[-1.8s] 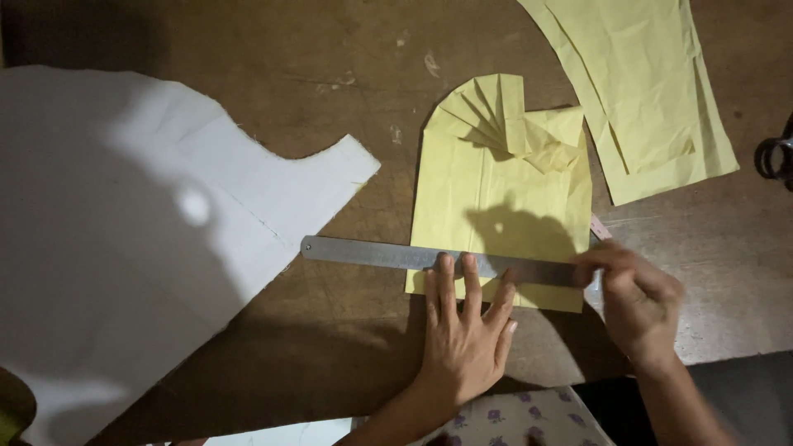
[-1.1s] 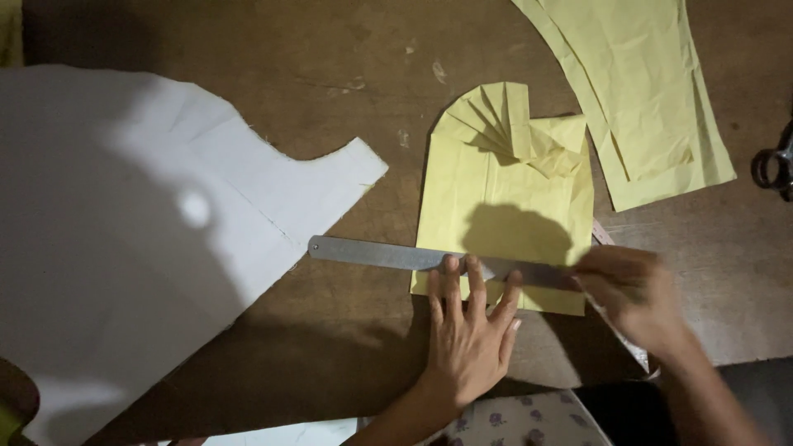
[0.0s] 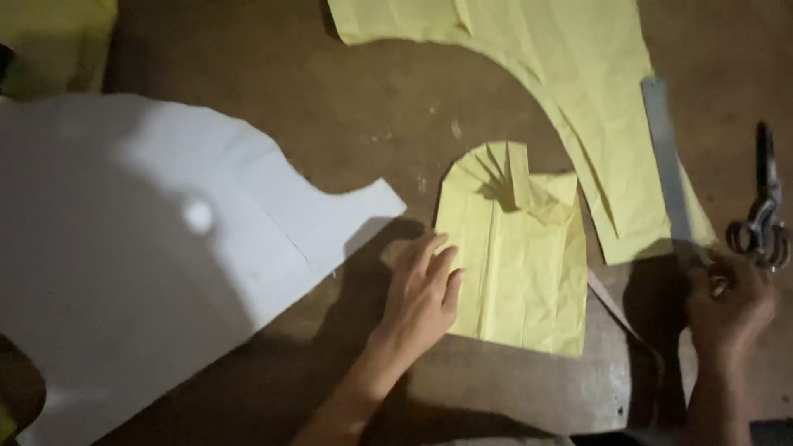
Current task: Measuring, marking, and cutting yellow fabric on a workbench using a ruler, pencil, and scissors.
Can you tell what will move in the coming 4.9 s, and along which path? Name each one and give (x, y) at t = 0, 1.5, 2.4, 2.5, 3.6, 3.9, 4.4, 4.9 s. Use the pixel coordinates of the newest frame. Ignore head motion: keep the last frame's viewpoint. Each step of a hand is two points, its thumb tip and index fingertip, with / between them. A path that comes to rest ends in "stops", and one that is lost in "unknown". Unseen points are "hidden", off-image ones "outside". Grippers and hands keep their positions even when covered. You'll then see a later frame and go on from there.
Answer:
green pencil: (711, 270) (562, 189) (534, 211) (534, 211) (539, 235) (539, 243) (542, 250) (544, 249)
left hand: (464, 269)/(457, 254) (494, 275)/(465, 178) (496, 270)/(463, 177) (496, 269)/(462, 176) (495, 270)/(461, 175) (498, 274)/(461, 176) (489, 278)/(460, 175) (492, 278)/(462, 173)
right hand: (708, 262)/(713, 253) (571, 212)/(546, 194) (525, 215)/(526, 204) (525, 215)/(526, 204) (523, 239)/(532, 236) (513, 252)/(524, 250) (520, 261)/(530, 257) (530, 263)/(529, 251)

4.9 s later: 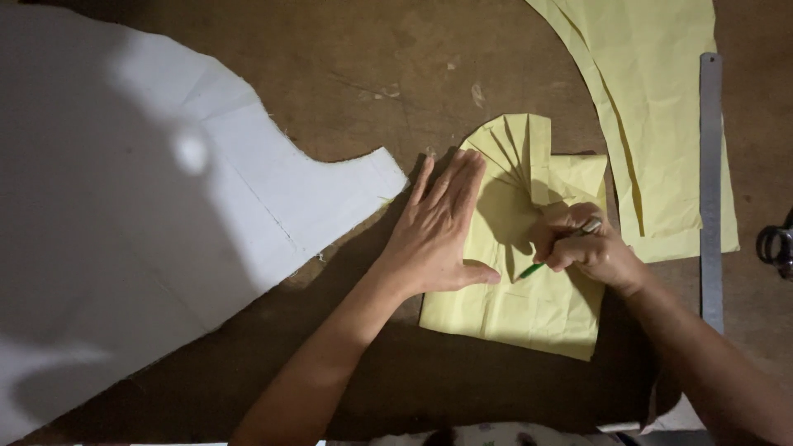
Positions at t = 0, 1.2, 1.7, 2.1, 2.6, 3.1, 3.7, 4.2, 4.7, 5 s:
green pencil: (556, 253) (729, 330) (544, 288) (521, 301) (502, 287) (532, 299) (562, 341) (586, 334) (599, 338) (597, 338)
pink measuring tape: hidden (687, 325) (525, 273) (594, 404) (575, 387) (584, 390) (531, 321) (546, 323) (553, 330) (551, 330)
left hand: (499, 285)/(479, 163) (518, 266)/(499, 202) (531, 267)/(530, 257) (522, 188)/(531, 176) (509, 197)/(544, 193) (495, 214)/(542, 196) (483, 235)/(544, 196) (493, 245)/(541, 203) (514, 262)/(539, 215) (518, 261)/(545, 214)
right hand: (539, 267)/(539, 252) (687, 303)/(681, 311) (520, 295)/(520, 271) (511, 316)/(505, 279) (500, 321)/(493, 269) (524, 326)/(516, 288) (545, 350)/(537, 329) (567, 335)/(558, 321) (573, 337)/(571, 321) (571, 338)/(570, 326)

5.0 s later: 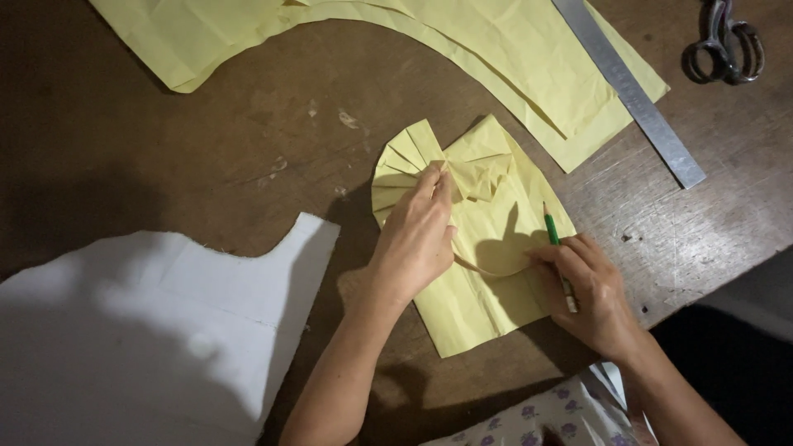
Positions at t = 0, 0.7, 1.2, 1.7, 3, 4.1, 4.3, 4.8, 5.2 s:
green pencil: (559, 254) (560, 255) (557, 255) (555, 254) (504, 290) (532, 239) (543, 227) (555, 213) (614, 166)
small pleated yellow sleeve pattern: (480, 237) (480, 237) (480, 237) (480, 237) (480, 237) (462, 206) (454, 212) (449, 221) (448, 229)
pink measuring tape: (508, 274) (510, 272) (507, 273) (508, 273) (449, 295) (502, 369) stops
left hand: (446, 234)/(444, 181) (445, 235)/(444, 177) (446, 234)/(444, 177) (429, 235)/(442, 173) (368, 210)/(398, 164) (421, 256)/(384, 211) (425, 264)/(386, 225) (496, 252)/(472, 183) (501, 265)/(464, 188)
right hand: (539, 267)/(529, 257) (543, 270)/(533, 252) (538, 268)/(531, 256) (539, 269)/(528, 257) (501, 305)/(476, 290) (524, 271)/(503, 233) (534, 244)/(513, 222) (540, 231)/(523, 212) (612, 173)/(608, 160)

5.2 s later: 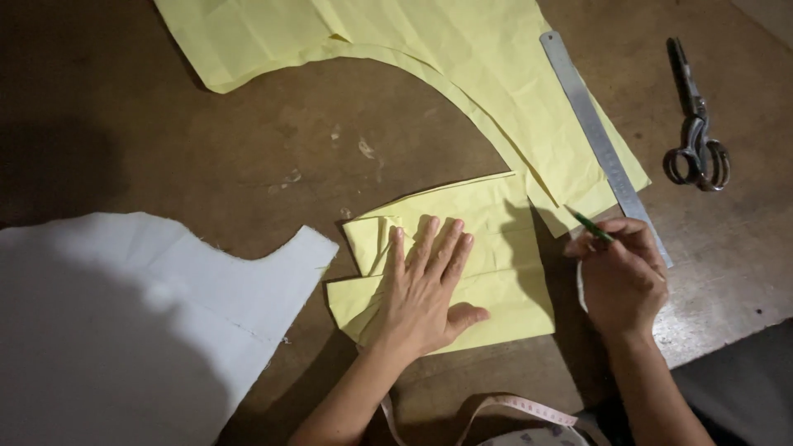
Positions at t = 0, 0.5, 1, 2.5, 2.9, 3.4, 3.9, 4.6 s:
green pencil: (610, 240) (580, 271) (529, 170) (554, 245) (554, 246) (552, 243) (555, 247) (560, 254)
left hand: (492, 311)/(471, 233) (504, 320)/(493, 255) (502, 317)/(508, 260) (490, 294)/(479, 239) stops
right hand: (607, 246)/(605, 234) (563, 250)/(555, 236) (526, 191)/(513, 174) (538, 248)/(539, 231) (537, 248)/(537, 241) (534, 246)/(533, 236) (531, 247)/(529, 240) (538, 258)/(545, 254)

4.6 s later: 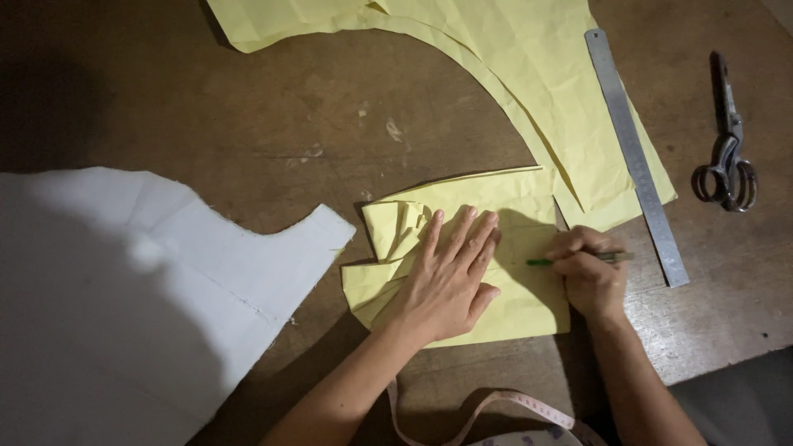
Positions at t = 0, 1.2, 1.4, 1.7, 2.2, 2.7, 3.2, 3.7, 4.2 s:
green pencil: (575, 259) (568, 267) (575, 277) (564, 268) (562, 273) stops
left hand: (500, 290)/(497, 233) (500, 287)/(490, 229) (499, 282)/(487, 224) (460, 274)/(470, 228) (473, 273)/(489, 234) (470, 275)/(491, 231) (478, 268)/(485, 220) stops
right hand: (551, 260)/(559, 257) (552, 269)/(553, 262) (559, 281)/(557, 268) (554, 272)/(552, 254) (553, 272)/(551, 261) (551, 278)/(548, 267) (558, 280)/(557, 271) (550, 278)/(548, 266) (549, 278)/(548, 266)

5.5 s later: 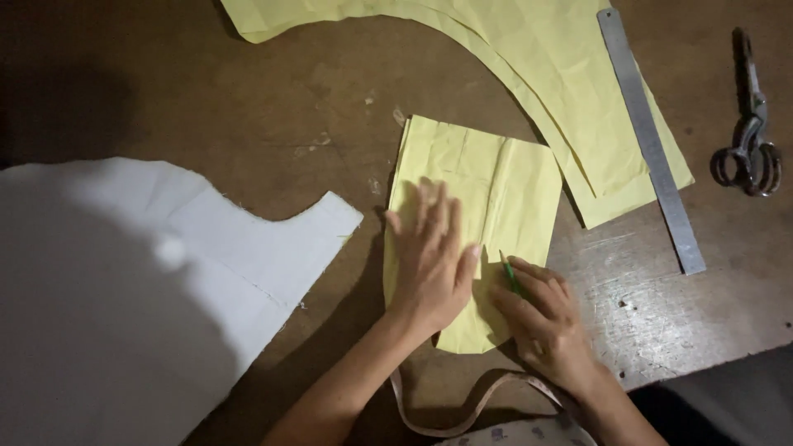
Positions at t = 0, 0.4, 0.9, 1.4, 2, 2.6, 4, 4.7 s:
green pencil: (520, 295) (520, 292) (398, 231) (353, 297) (296, 381) (316, 371) (414, 281) (571, 84)
small pleated yellow sleeve pattern: (471, 229) (469, 237) (434, 212) (433, 220) stops
white fabric sleeve piece: (124, 295) (124, 295) (137, 336) (149, 302) (195, 343) (194, 323) (176, 364) (200, 341)
left hand: (480, 247)/(460, 196) (486, 288)/(470, 233) (284, 410)/(246, 393) (277, 422)/(230, 401) (354, 428)/(322, 412) (293, 436)/(259, 431) (276, 433)/(249, 425) (394, 333)/(380, 322)
right hand: (507, 306)/(495, 288) (495, 313)/(491, 282) (421, 270)/(375, 248) (315, 257)/(311, 222) (300, 415)/(292, 404) (325, 399)/(305, 391) (428, 330)/(404, 301) (554, 104)/(545, 89)

